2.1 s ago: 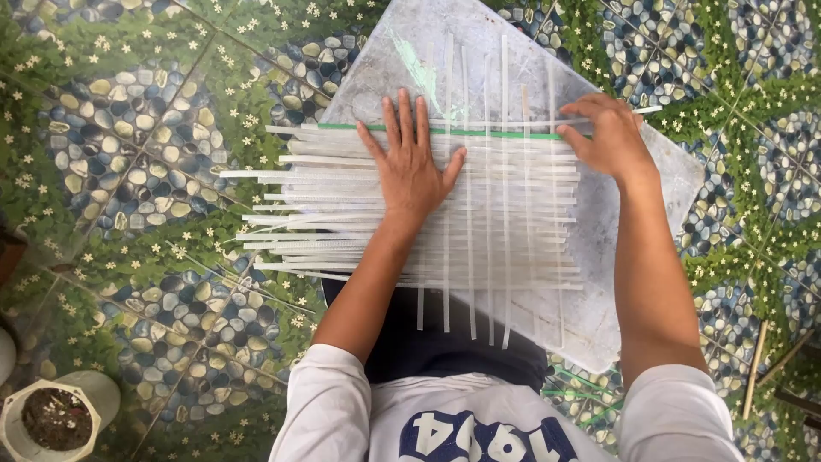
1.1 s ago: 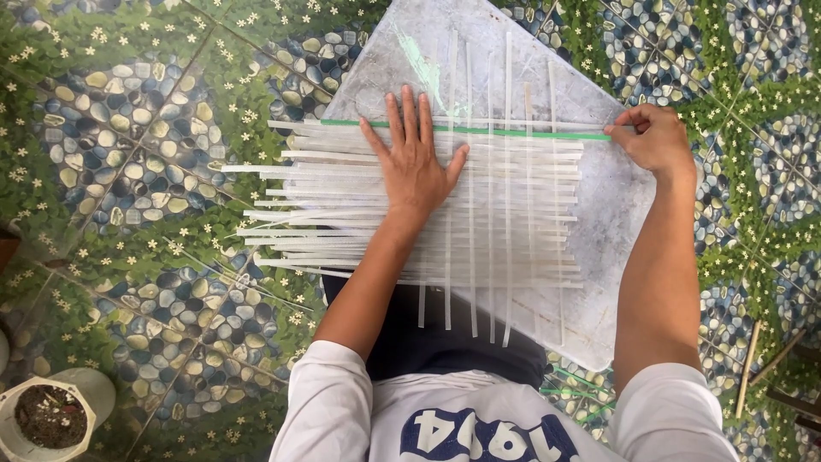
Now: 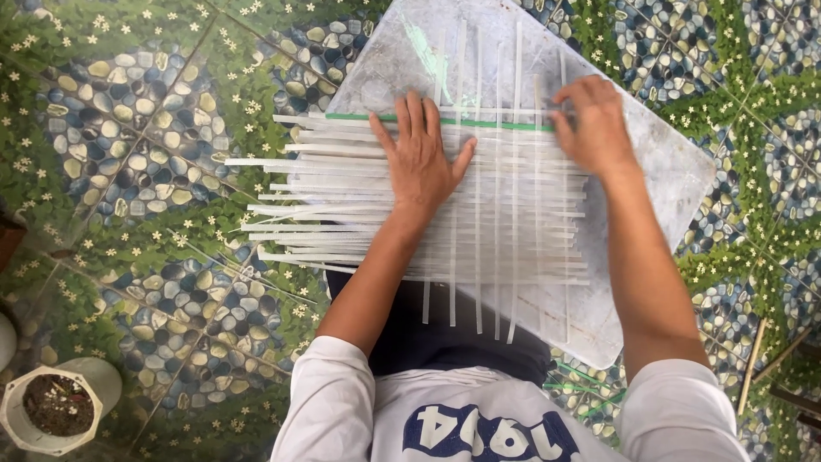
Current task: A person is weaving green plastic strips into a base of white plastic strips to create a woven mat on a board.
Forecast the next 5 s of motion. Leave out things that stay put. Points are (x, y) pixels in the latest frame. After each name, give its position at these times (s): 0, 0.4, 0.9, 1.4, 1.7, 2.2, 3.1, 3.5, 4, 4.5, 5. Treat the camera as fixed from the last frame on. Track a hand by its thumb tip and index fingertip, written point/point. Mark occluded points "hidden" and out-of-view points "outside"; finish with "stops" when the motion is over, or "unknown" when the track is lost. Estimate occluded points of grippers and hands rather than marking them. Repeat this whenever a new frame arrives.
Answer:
single white plastic strip: (475, 110) (474, 109) (469, 117) (472, 117) (472, 119) (470, 115) (471, 117) (466, 115) (448, 110) stops
left hand: (473, 137)/(425, 101) (472, 138)/(426, 105) (470, 136)/(423, 104) (469, 135)/(427, 101) (464, 134)/(427, 101) (460, 132)/(426, 97) stops
right hand: (557, 115)/(557, 103) (501, 123)/(495, 121) (503, 117)/(488, 119) (496, 121)/(482, 122) (504, 120)/(493, 121) (594, 136)/(592, 121) (626, 126)/(610, 119) (597, 119)/(591, 110) (570, 119)/(565, 113) (573, 121)/(568, 114) (558, 120)/(548, 113)

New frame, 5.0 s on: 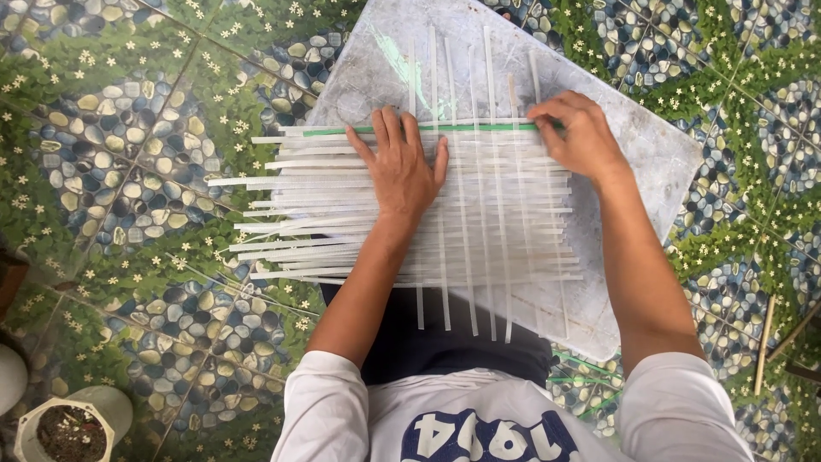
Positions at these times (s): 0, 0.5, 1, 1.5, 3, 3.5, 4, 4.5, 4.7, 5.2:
green plastic strip: (452, 128) (452, 128) (456, 127) (457, 130) (455, 135) (450, 135) (435, 135) (439, 134) (439, 135) (450, 131)
single white plastic strip: (430, 122) (433, 122) (435, 123) (437, 124) (449, 129) (445, 129) (435, 129) (439, 128) (440, 129) (452, 126)
left hand: (441, 140)/(406, 118) (445, 137)/(408, 115) (443, 137)/(410, 121) (444, 139)/(418, 111) (447, 148)/(436, 114) (447, 149)/(437, 113) stops
right hand: (540, 123)/(529, 117) (493, 129)/(476, 112) (492, 133)/(470, 122) (492, 136)/(470, 124) (527, 159)/(557, 127) (592, 145)/(590, 148) (570, 147)/(565, 145) (571, 148)/(566, 146) (570, 149)/(578, 150) (504, 145)/(493, 126)

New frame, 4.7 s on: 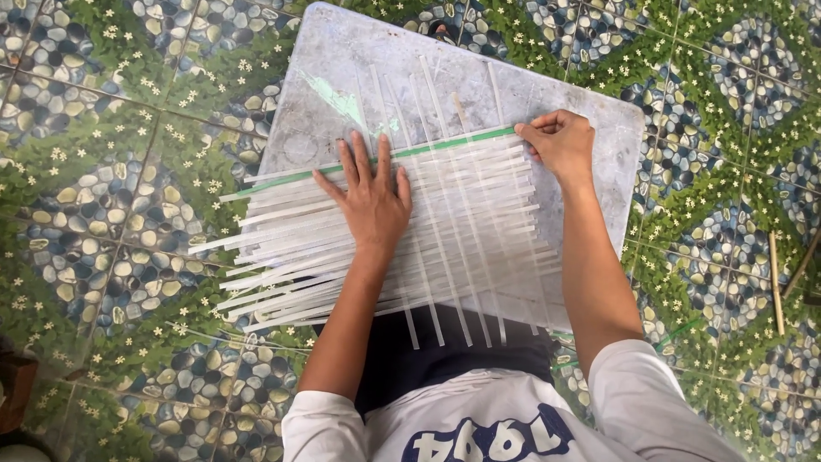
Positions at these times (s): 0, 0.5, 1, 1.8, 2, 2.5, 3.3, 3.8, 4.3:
right hand: (524, 131)/(534, 129) (451, 150)/(434, 136) (450, 153)/(439, 141) (514, 162)/(516, 150) (514, 167)/(515, 153) (518, 168)/(517, 147) (532, 177)/(524, 165) (554, 237)/(541, 219) (536, 259)/(532, 241)

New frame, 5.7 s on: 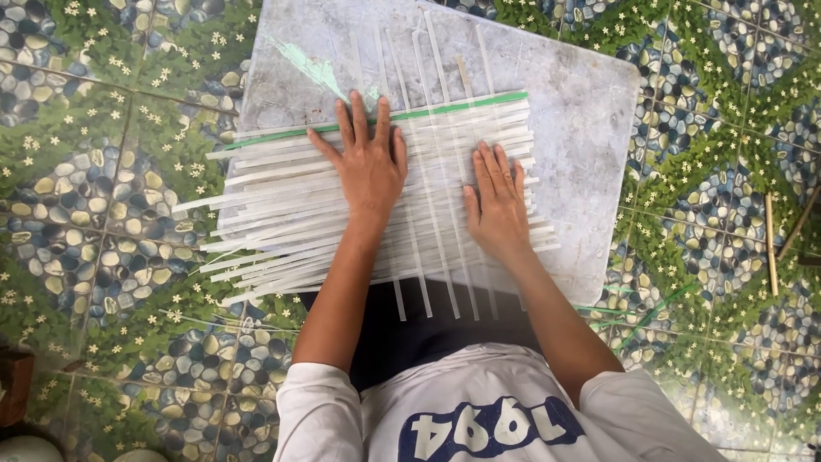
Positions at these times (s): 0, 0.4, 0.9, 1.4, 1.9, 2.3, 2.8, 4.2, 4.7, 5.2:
woven mat of white plastic strips: (399, 203) (399, 202) (395, 202) (389, 207) (391, 208) (438, 194) stops
clear water bottle with blue label: hidden hidden hidden hidden hidden hidden hidden (532, 44) (517, 206) (649, 257)
left hand: (396, 131)/(385, 100) (398, 129)/(388, 98) (365, 143)/(362, 97) (355, 173)/(331, 134) (365, 179)/(338, 137) (372, 176)/(344, 133) (415, 269)/(405, 234) unknown
right hand: (465, 186)/(474, 151) (467, 187)/(474, 153) (460, 193)/(470, 155) (398, 249)/(402, 200) (403, 250)/(407, 200) (588, 223)/(631, 185) (557, 292)/(565, 286) (493, 188)/(520, 158) (509, 207)/(519, 200) (637, 271)/(642, 256)

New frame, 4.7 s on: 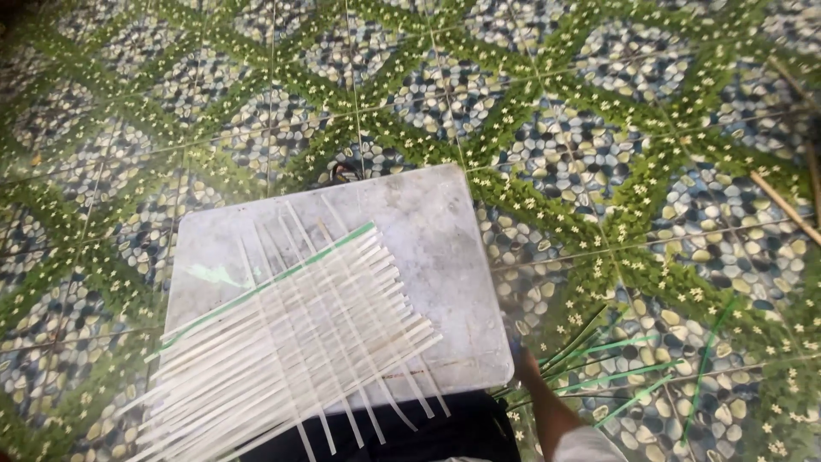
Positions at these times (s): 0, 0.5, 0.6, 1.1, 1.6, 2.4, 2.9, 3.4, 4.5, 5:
clear water bottle with blue label: (517, 352) (610, 360) (609, 358) (433, 432) (423, 405) outside (375, 441) (376, 443) (368, 417) (357, 409)
white bottle cap: hidden (648, 340) (656, 339) outside hidden hidden outside outside outside hidden
right hand: (504, 355)/(514, 345) (587, 382)/(588, 362) (581, 390)/(579, 376) outside/(382, 461) (389, 420)/(419, 427) outside outside outside outside outside

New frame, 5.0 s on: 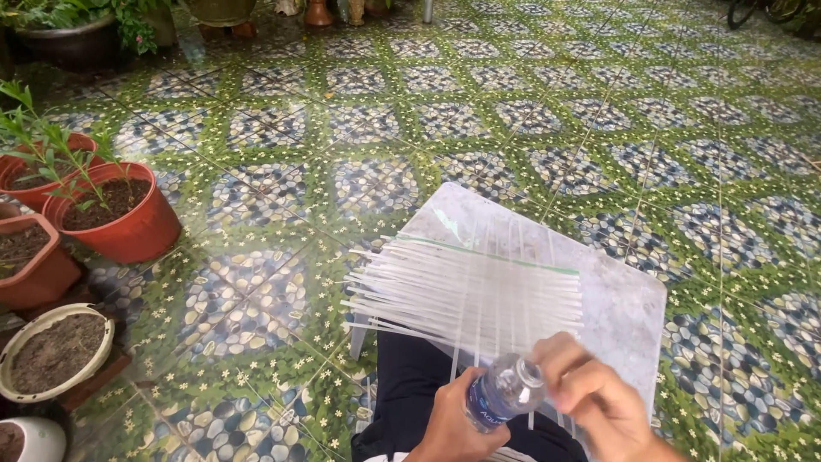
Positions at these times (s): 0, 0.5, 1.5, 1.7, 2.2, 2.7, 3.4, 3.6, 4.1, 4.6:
clear water bottle with blue label: (499, 394) (497, 390) (520, 451) (528, 443) (553, 403) (571, 403) (580, 403) (579, 402) (585, 402) (590, 401)
left hand: (502, 425)/(496, 381) (509, 417)/(490, 374) (530, 418)/(514, 395) (538, 449)/(523, 390) (586, 373)/(566, 337) (613, 363)/(586, 328) (628, 364)/(601, 328) (627, 360)/(599, 325) (630, 364)/(607, 326) (640, 360)/(614, 324)
right hand: (561, 403)/(564, 411) (481, 427)/(490, 341) (520, 441)/(502, 419) (521, 449)/(515, 425) (550, 438)/(544, 406) (564, 429)/(556, 403) (570, 437)/(566, 406) (567, 436)/(563, 409) (571, 436)/(571, 408) (582, 435)/(571, 408)

